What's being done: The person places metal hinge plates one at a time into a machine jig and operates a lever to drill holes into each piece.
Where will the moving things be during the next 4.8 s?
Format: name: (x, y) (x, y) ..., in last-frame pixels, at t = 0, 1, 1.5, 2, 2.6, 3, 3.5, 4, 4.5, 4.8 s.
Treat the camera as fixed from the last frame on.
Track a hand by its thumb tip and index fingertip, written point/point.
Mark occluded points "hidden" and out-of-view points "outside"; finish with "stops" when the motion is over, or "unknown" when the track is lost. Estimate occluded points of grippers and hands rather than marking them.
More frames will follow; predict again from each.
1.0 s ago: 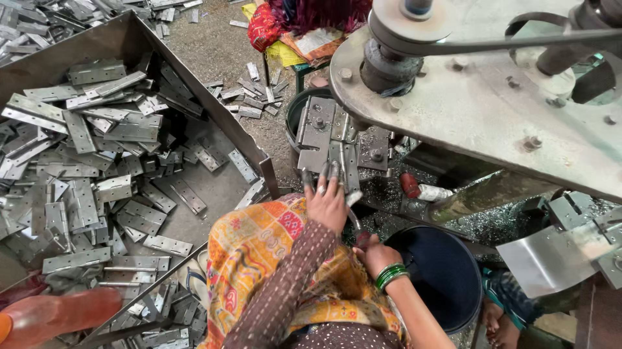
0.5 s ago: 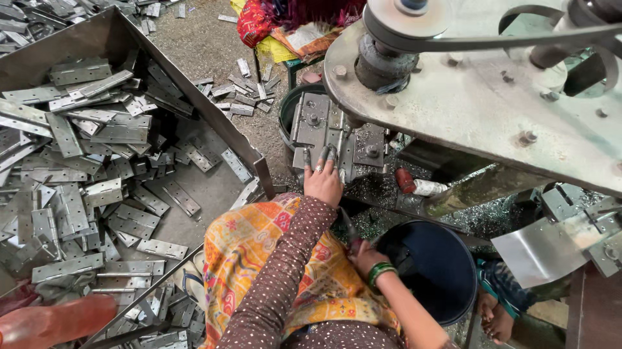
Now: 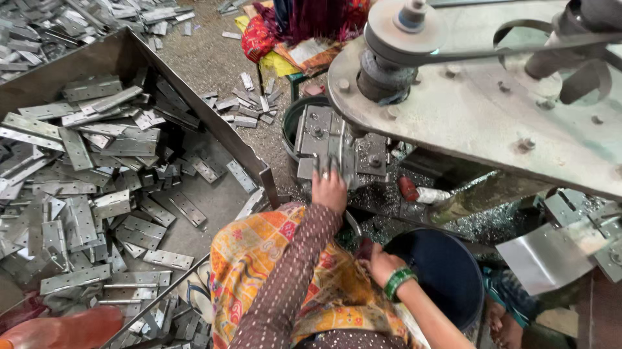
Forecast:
metal hinge plate: (340, 160) (336, 151) (338, 155) (341, 151) (345, 148) (344, 146) (343, 144) (343, 134) (341, 157) (340, 171)
left hand: (340, 182)/(337, 174) (334, 178)/(332, 175) (335, 184)/(332, 171) (340, 185)/(337, 178) (344, 181)/(339, 177) (339, 180)/(334, 175) (342, 168)/(337, 166) (338, 156)/(338, 154) (346, 157)/(344, 144) (333, 202)/(331, 191)
right hand: (361, 258)/(379, 251) (351, 263)/(364, 251) (358, 263)/(370, 246) (356, 261)/(367, 252) (358, 256)/(375, 248) (352, 255)/(363, 245) (354, 257)/(366, 250) (359, 261)/(372, 250) (361, 267)/(373, 249) (356, 263)/(364, 254)

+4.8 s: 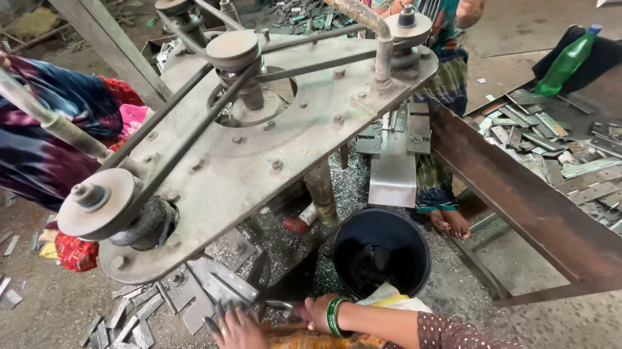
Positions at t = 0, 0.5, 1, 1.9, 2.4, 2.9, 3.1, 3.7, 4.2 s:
metal hinge plate: (225, 282) (213, 297) (205, 300) (214, 278) (211, 281) (207, 270) (210, 266) (208, 268) (208, 271)
left hand: (245, 309)/(238, 302) (216, 309)/(206, 319) (215, 313)/(188, 309) (232, 297)/(223, 299) (220, 288)/(218, 291) (224, 285)/(219, 283) (225, 285)/(216, 275) (229, 288)/(219, 284) (223, 284)/(218, 287)
right hand: (308, 329)/(308, 313) (308, 331)/(300, 312) (307, 327)/(313, 307) (314, 324)/(316, 302) (318, 320)/(317, 304) (315, 316)/(315, 297) (316, 317)/(317, 292) (316, 319)/(317, 302) (319, 326)/(320, 300)

